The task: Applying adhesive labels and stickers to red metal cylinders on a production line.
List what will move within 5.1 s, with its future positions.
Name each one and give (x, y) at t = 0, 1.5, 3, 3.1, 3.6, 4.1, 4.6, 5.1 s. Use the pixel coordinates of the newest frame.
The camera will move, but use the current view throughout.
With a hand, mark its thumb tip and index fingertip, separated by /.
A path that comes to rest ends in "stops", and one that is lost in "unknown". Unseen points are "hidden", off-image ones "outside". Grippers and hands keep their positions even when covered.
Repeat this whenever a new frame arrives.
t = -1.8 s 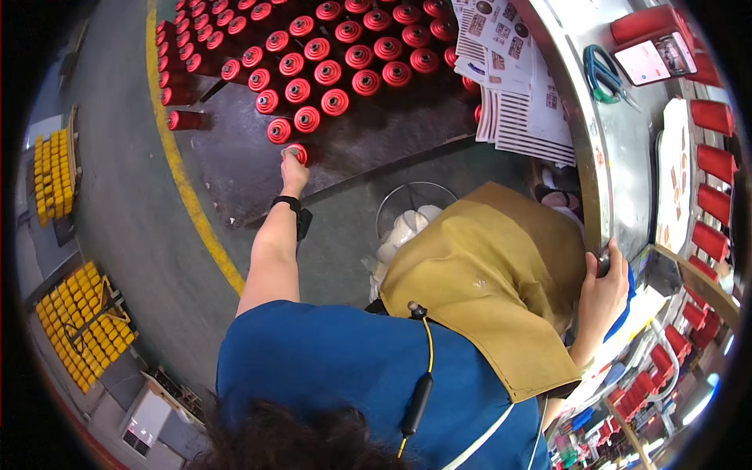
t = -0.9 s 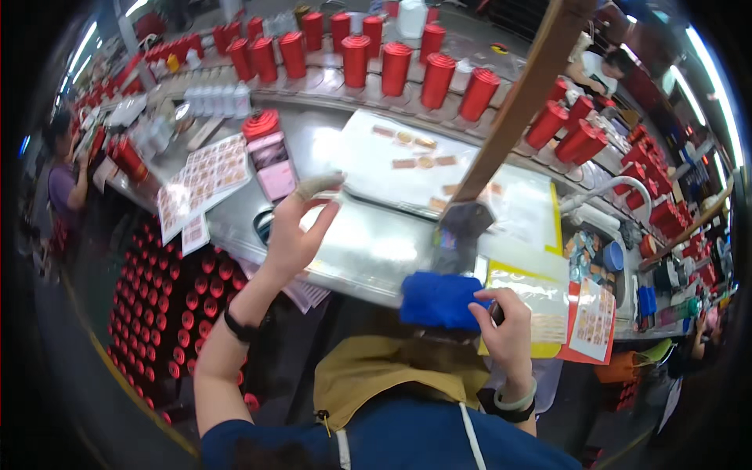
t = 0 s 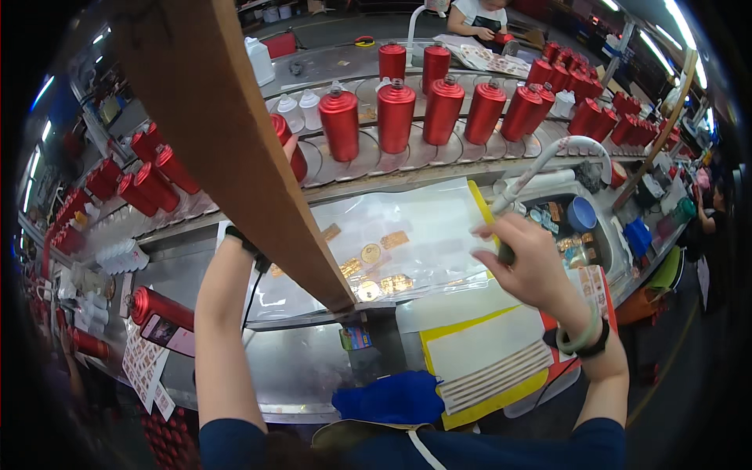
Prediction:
red metal bottle: (288, 148) (229, 341) (202, 375) (202, 375) (215, 354) stops
red metal bottle: hidden (500, 391) (385, 362) (385, 362) (386, 363) (376, 370) stops
small dark scraper: (505, 251) (581, 385) (419, 363) (418, 364) (420, 365) (410, 370) (448, 378) hidden
left hand: (294, 135)/(264, 109) (237, 334)/(180, 325) (292, 363)/(225, 356) (257, 343)/(187, 344) (250, 335)/(197, 328) (229, 340)/(166, 343) (397, 379)/(345, 331) (393, 377)/(335, 331)
right hand: (480, 254)/(483, 235) (528, 415)/(551, 374) (386, 369)/(406, 316) (386, 368)/(406, 315) (388, 368)/(408, 317) (376, 377)/(401, 321) (425, 379)/(420, 370) (559, 267)/(559, 262)

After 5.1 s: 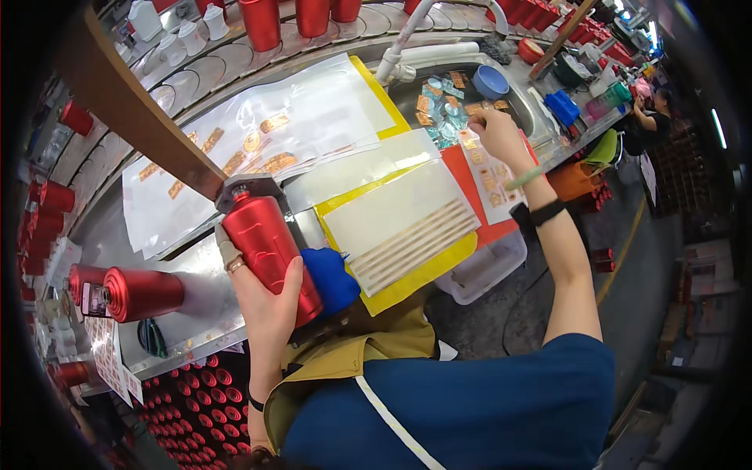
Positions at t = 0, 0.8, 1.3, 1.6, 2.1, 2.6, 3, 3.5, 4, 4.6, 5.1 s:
small dark scraper: hidden hidden (422, 100) (393, 143) (292, 219) (286, 204) (286, 205) (287, 207) (290, 208) (290, 209) (306, 212)
gold Chinese character decal: hidden hidden (379, 122) (335, 170) (268, 260) (270, 248) stops
left hand: (295, 261)/(226, 225) (296, 264)/(224, 226) (322, 309)/(231, 248) (315, 304)/(246, 249) (298, 296)/(246, 244) (282, 261)/(256, 233) (279, 262)/(252, 232) (281, 266)/(255, 235) (281, 267)/(253, 233) (257, 242)/(240, 218) (245, 237)/(236, 215)
right hand: (469, 128)/(470, 125) (407, 116)/(410, 112) (395, 105)/(392, 97) (353, 149)/(347, 140) (271, 233)/(260, 230) (260, 221)/(249, 208) (259, 223)/(250, 208) (259, 225)/(249, 210) (260, 222)/(248, 211) (258, 225)/(248, 210) (267, 230)/(273, 189)

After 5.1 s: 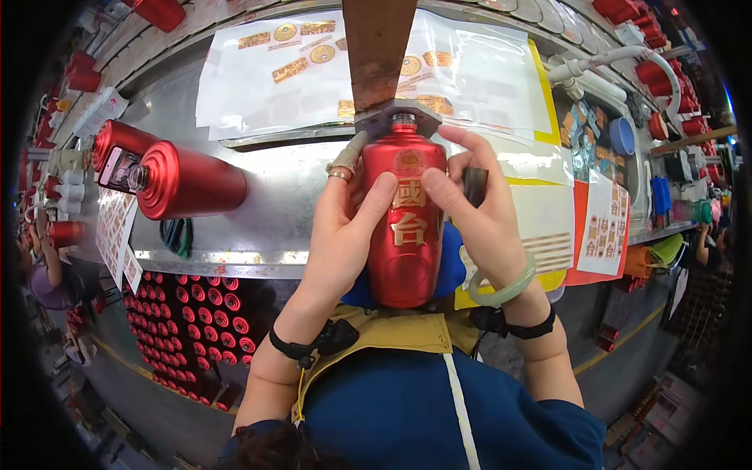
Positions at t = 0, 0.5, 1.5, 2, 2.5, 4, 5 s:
small dark scraper: (474, 186) (473, 189) (472, 184) (467, 179) hidden (472, 213) (462, 213)
gold Chinese character decal: (409, 206) (410, 206) (410, 207) (410, 204) (408, 202) (404, 191) (403, 189)
left hand: (387, 176)/(368, 139) (392, 182)/(368, 141) (413, 195)/(379, 146) (390, 170)/(371, 135) (350, 165)/(381, 145) (390, 209)/(368, 153) (393, 214)/(375, 162)
right hand: (420, 182)/(438, 136) (416, 187)/(431, 140) (413, 183)/(428, 142) (427, 170)/(432, 138) (458, 114)/(432, 88) (425, 216)/(439, 167) (416, 215)/(432, 167)

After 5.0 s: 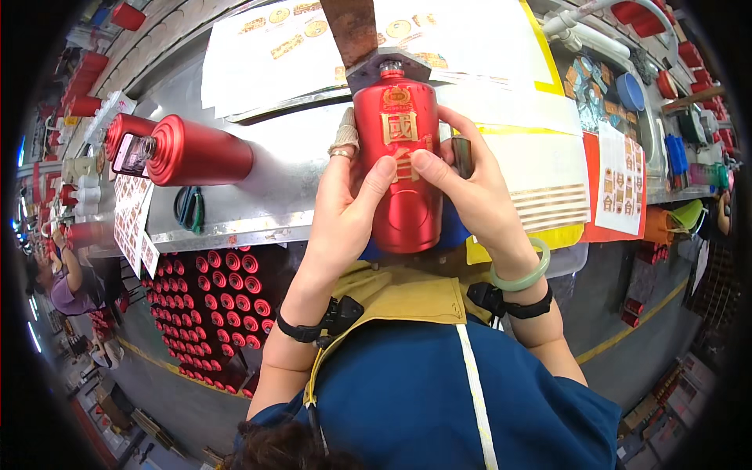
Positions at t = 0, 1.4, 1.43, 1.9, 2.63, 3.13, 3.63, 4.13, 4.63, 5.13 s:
small dark scraper: (462, 156) (457, 147) (462, 136) (449, 121) (424, 195) (475, 55) (463, 31) (449, 9) outside hidden
bunch of gold decals: hidden hidden hidden hidden hidden (406, 30) (408, 25) (411, 19) (413, 14) (548, 24)
left hand: (389, 157)/(370, 115) (371, 144)/(366, 112) (371, 145)/(368, 113) (352, 143)/(374, 122) (391, 214)/(399, 124) (400, 272)/(414, 173) (342, 223)/(356, 142) (325, 214)/(342, 141) (315, 214)/(341, 130) (286, 204)/(320, 131)
right hand: (412, 157)/(429, 116) (429, 154)/(443, 108) (438, 146)/(448, 102) (472, 148)/(453, 139) (433, 208)/(419, 178) (451, 57)/(460, 51) (377, 38)/(361, 26) (371, 38)/(370, 30) outside (574, 6)/(574, 7)

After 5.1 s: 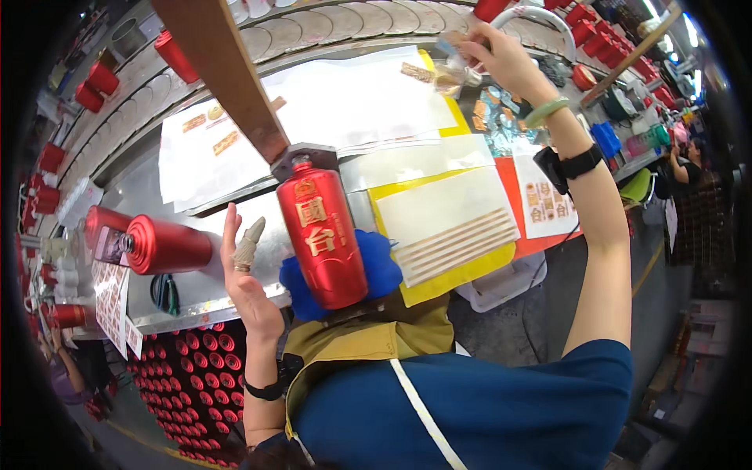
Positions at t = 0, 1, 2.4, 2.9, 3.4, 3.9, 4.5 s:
bunch of gold decals: (441, 73) (496, 103) hidden hidden hidden hidden hidden
left hand: (239, 283)/(259, 220) (258, 266)/(268, 205) (262, 250)/(262, 193) (259, 257)/(250, 193) (246, 256)/(245, 197) (253, 264)/(250, 203) (255, 277)/(267, 208)
right hand: (464, 45)/(466, 45) (497, 99)/(496, 96) (456, 127)/(451, 124) (463, 113)/(457, 112) (492, 107)/(507, 109) (479, 116)/(495, 129) (516, 108)/(519, 109)

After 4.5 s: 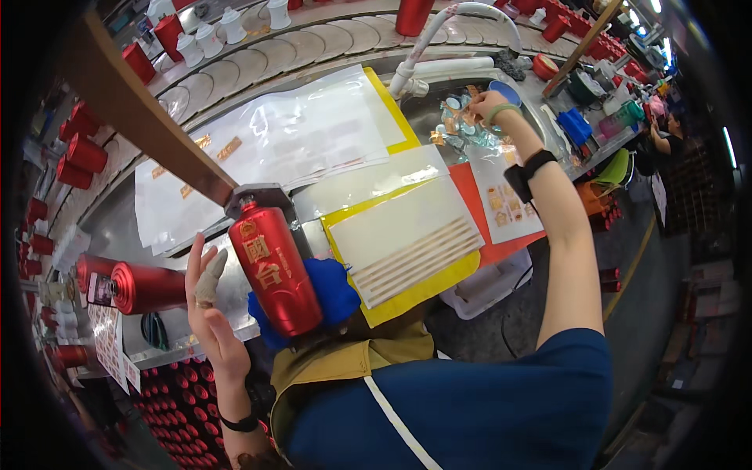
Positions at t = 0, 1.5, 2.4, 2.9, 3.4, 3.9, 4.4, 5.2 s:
gold round emblem band decal: (475, 106) (292, 294) (295, 293) stops
left hand: (205, 318)/(217, 254) (256, 301)/(251, 278) (279, 320)/(250, 275) (267, 308)/(252, 273) (268, 306)/(252, 274) (267, 308)/(253, 278) (268, 307)/(254, 290) (268, 307)/(255, 285)
right hand: (465, 108)/(470, 108) (315, 282)/(324, 277) (317, 286)/(323, 281) (316, 284)/(323, 281) (317, 284)/(325, 282) (318, 282)/(327, 281) (320, 281)/(328, 281) (315, 285)/(323, 280)

